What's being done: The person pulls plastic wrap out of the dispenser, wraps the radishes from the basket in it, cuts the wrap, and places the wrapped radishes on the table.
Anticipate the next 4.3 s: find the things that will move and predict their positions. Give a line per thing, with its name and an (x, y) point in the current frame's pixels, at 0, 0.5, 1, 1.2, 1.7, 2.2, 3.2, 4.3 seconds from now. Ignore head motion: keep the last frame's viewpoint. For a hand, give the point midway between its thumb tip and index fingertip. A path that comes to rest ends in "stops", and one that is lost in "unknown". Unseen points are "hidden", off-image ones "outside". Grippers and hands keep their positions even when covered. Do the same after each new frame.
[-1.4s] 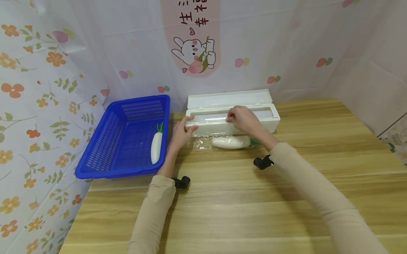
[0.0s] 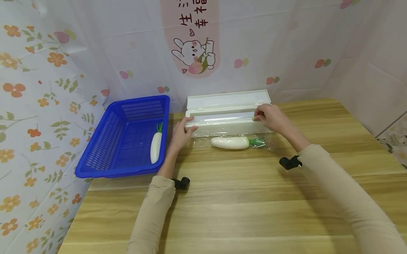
clear plastic wrap sheet: (231, 136) (231, 136) (231, 136) (231, 136) (235, 132) (238, 132) (239, 137) (236, 140)
green slide cutter: (256, 118) (270, 116) (273, 116) stops
left hand: (197, 122) (198, 122) (198, 121) (198, 121) (200, 123) (203, 128) (203, 139) (203, 144)
right hand: (258, 118) (273, 117) (278, 116) (278, 116) (273, 115) (270, 120) (272, 130) (268, 148)

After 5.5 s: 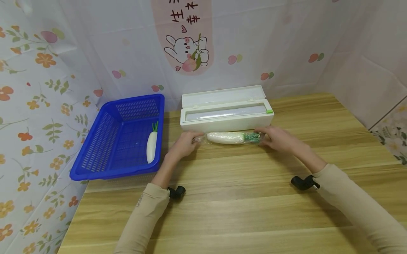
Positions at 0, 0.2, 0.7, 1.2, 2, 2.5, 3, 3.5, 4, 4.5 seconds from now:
white radish with green leaves: (230, 138) (229, 138) (229, 133) (230, 131) (237, 128) (236, 129) (234, 129) (235, 130) (231, 129) (223, 119)
clear plastic wrap sheet: (230, 138) (229, 138) (229, 133) (230, 131) (237, 128) (236, 129) (234, 129) (235, 130) (231, 129) (223, 119)
left hand: (204, 138) (202, 138) (201, 136) (202, 139) (205, 138) (207, 138) (203, 137) (212, 135) (224, 140) (219, 130)
right hand: (260, 138) (260, 136) (261, 124) (265, 121) (275, 120) (271, 121) (272, 117) (271, 112) (262, 109) (250, 111)

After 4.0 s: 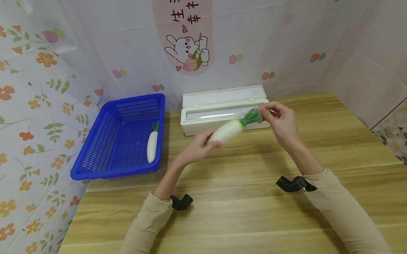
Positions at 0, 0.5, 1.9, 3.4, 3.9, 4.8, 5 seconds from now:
white radish with green leaves: (231, 129) (224, 119) (238, 119) (288, 116) (309, 114) (332, 114) (328, 114)
clear plastic wrap sheet: (231, 129) (224, 119) (238, 119) (288, 116) (309, 114) (332, 114) (328, 114)
left hand: (225, 139) (220, 129) (222, 132) (187, 124) (188, 120) stops
right hand: (262, 108) (251, 110) (240, 122) (290, 113) (312, 112) (336, 113) (334, 111)

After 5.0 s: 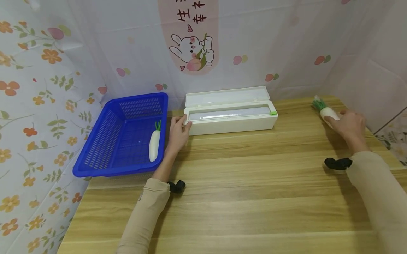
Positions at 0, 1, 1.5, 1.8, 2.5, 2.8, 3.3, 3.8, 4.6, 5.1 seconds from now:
white radish with green leaves: (332, 117) (336, 115) (347, 118) stops
clear plastic wrap sheet: (332, 117) (335, 115) (342, 121) stops
clear plastic wrap sheet: hidden hidden hidden hidden (229, 117) (230, 116) (230, 115) (230, 111) (230, 107) (229, 103)
left hand: (190, 118) (190, 118) (191, 120) (195, 119) (197, 121) (197, 120) (197, 118) (195, 114) (194, 106) (191, 98)
right hand: (338, 114) (335, 111) (300, 107) (279, 109) (269, 116) (269, 115) (269, 112) (269, 107) (270, 98) (274, 90)

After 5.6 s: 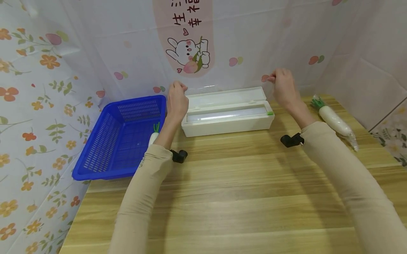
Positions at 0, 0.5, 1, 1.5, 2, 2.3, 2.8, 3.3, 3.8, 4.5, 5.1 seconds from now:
clear plastic wrap sheet: (226, 97) (228, 90) (228, 83) (229, 76) (231, 78) (231, 85) (232, 98) (232, 117) (229, 134) (229, 145) (232, 150)
left hand: (185, 88) (181, 74) (176, 58) (174, 47) (174, 52) (173, 65) (174, 89) (176, 120) (180, 144) (190, 170) (199, 183)
right hand: (274, 78) (280, 60) (285, 40) (291, 28) (297, 32) (301, 44) (305, 70) (300, 111) (282, 142) (273, 173) (278, 177)

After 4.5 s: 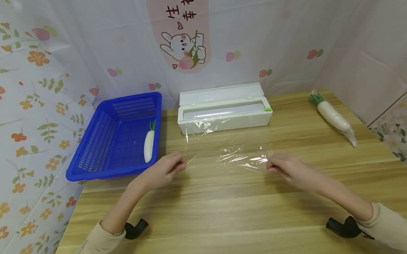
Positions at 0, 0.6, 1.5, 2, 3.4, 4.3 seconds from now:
left hand: (186, 169) (196, 182) (197, 178) (195, 175) (157, 129) (147, 135)

